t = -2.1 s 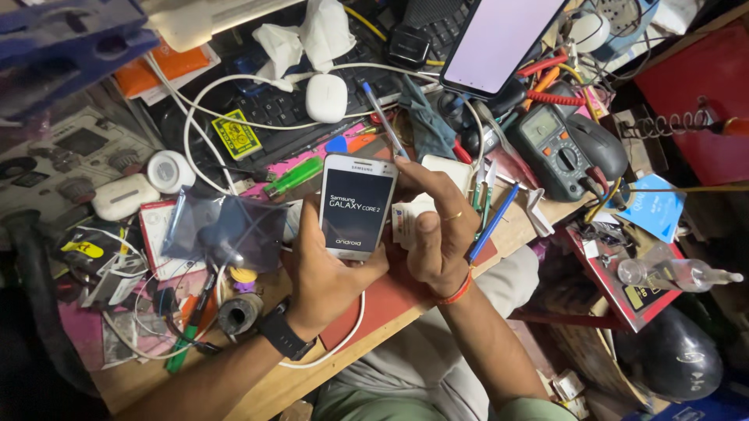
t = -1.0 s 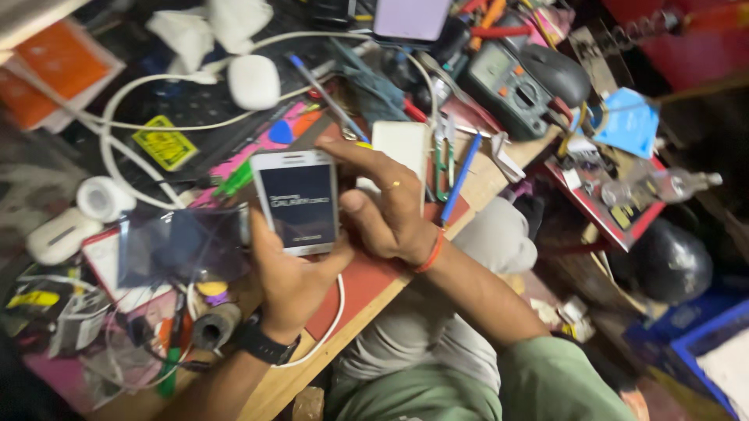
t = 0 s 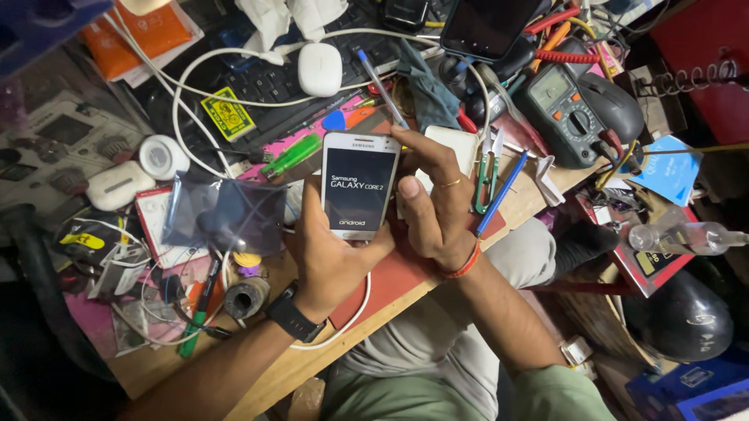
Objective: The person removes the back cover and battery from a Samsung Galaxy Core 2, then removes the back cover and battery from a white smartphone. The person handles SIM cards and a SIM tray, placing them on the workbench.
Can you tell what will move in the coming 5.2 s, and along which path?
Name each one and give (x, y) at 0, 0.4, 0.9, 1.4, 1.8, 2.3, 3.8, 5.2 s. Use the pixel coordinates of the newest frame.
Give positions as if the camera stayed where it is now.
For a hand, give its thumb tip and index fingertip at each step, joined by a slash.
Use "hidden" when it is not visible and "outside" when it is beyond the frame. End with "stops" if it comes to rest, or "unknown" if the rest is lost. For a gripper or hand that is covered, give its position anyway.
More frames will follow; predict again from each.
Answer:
white Samsung Galaxy Core 2 phone: (358, 187) (365, 182) (364, 183) (363, 182) (363, 180) (373, 179) stops
right hand: (408, 178)/(404, 132) (407, 179)/(410, 125) (399, 179)/(409, 127) (399, 174)/(410, 124) (438, 158)/(447, 121) (498, 24)/outside outside outside

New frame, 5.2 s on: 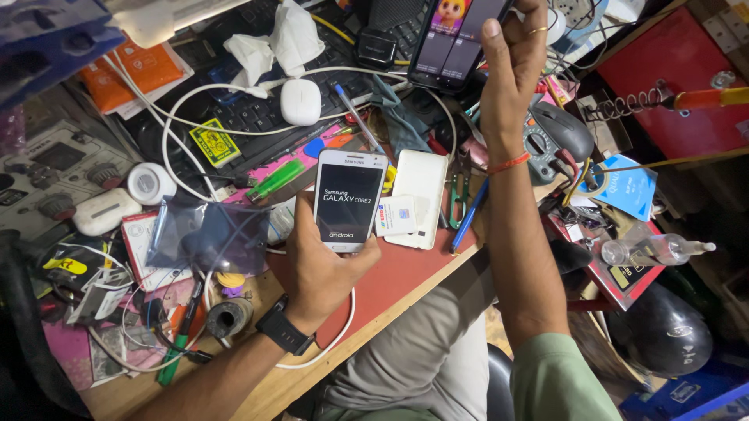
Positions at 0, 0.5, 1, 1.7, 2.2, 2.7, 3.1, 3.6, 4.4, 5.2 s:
white Samsung Galaxy Core 2 phone: (349, 201) (349, 198) (349, 198) (349, 197) (350, 196) (348, 196) (359, 207) stops
left hand: (375, 237)/(340, 197) (376, 235)/(340, 195) (375, 235)/(341, 194) (376, 235)/(341, 195) (374, 232)/(339, 188) (377, 234)/(342, 194) (385, 244)/(352, 215) stops
right hand: (491, 26)/outside (461, 51)/outside (490, 25)/outside (453, 66)/outside (491, 26)/outside (469, 42)/outside (459, 54)/outside (463, 46)/outside (485, 14)/outside (512, 17)/outside

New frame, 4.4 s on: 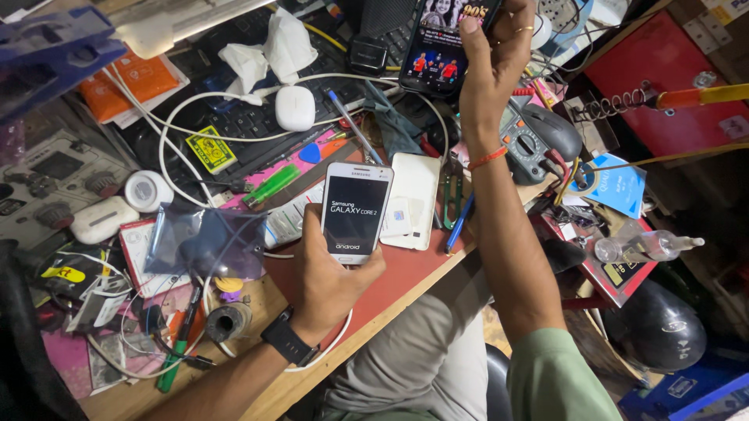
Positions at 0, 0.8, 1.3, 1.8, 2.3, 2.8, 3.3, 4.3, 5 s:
white Samsung Galaxy Core 2 phone: (356, 213) (358, 213) (356, 208) (357, 207) (360, 211) (360, 212) (361, 211) (358, 208) (368, 197)
left hand: (381, 249)/(348, 221) (382, 247)/(349, 221) (382, 246)/(348, 217) (381, 244)/(347, 216) (383, 244)/(352, 221) (383, 245)/(354, 222) (384, 245)/(352, 221) (384, 245)/(349, 220) (392, 237)/(356, 203)
right hand: (472, 22)/outside (499, 25)/outside (559, 157)/(587, 131) outside (417, 7)/outside (404, 18)/outside (407, 16)/(445, 5) (622, 54)/(664, 35) (416, 220)/(438, 179)

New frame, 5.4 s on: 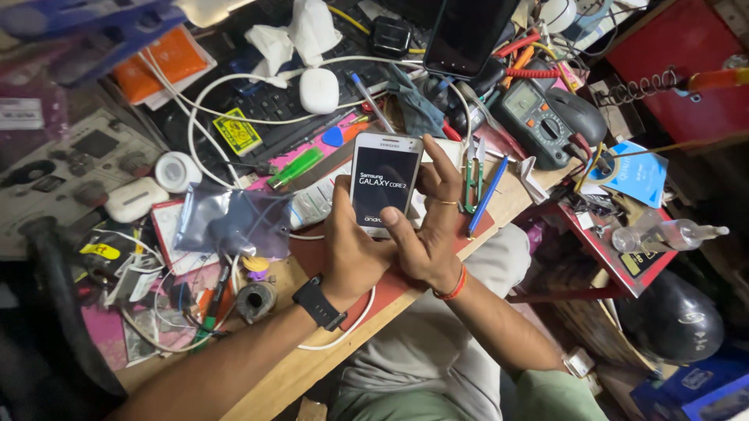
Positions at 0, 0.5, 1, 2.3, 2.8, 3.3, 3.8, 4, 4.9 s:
right hand: (387, 209)/(432, 143) (387, 220)/(440, 146) (385, 224)/(443, 155) stops

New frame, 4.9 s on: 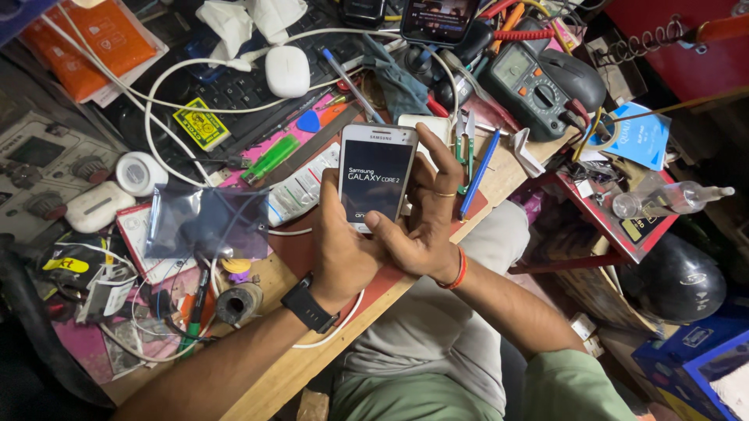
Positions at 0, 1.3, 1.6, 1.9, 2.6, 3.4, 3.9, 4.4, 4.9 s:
white Samsung Galaxy Core 2 phone: (374, 179) (371, 177) (374, 177) (374, 178) (376, 177) (369, 170) (360, 166) (345, 176) (420, 255)
black phone battery: hidden hidden hidden hidden hidden hidden hidden (425, 191) (534, 222)
left hand: (400, 225)/(365, 174) (399, 214)/(364, 173) (400, 217)/(363, 177) (399, 217)/(362, 178) (400, 218)/(361, 182) (403, 215)/(357, 163) (392, 211)/(369, 180) (351, 212)/(367, 178) (407, 286)/(391, 230)
right hand: (371, 214)/(427, 130) (367, 213)/(421, 127) (366, 214)/(427, 131) (367, 214)/(427, 136) (373, 212)/(428, 135) (423, 172)/(397, 137) (415, 188)/(388, 171) (425, 197)/(429, 184) (530, 224)/(525, 214)

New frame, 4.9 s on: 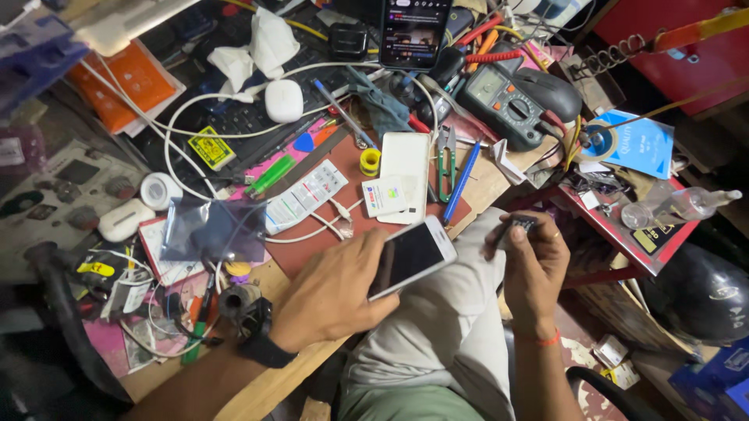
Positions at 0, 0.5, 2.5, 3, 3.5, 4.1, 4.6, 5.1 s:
white Samsung Galaxy Core 2 phone: (406, 260) (380, 270) (388, 290) (375, 268) (375, 267) (375, 279) stops
black phone battery: (517, 226) (403, 176) (300, 182) stops
left hand: (394, 290)/(378, 237) (385, 298)/(408, 247) (396, 318)/(420, 266) (363, 271)/(414, 285) (324, 250)/(408, 263) (327, 258)/(412, 274) (329, 257)/(415, 270) (332, 262)/(413, 273)
right hand: (514, 229)/(510, 220) (410, 185)/(408, 169) outside (431, 213)/(439, 161) (400, 244)/(399, 201) (398, 244)/(391, 209) (402, 252)/(401, 212) (413, 261)/(413, 218)

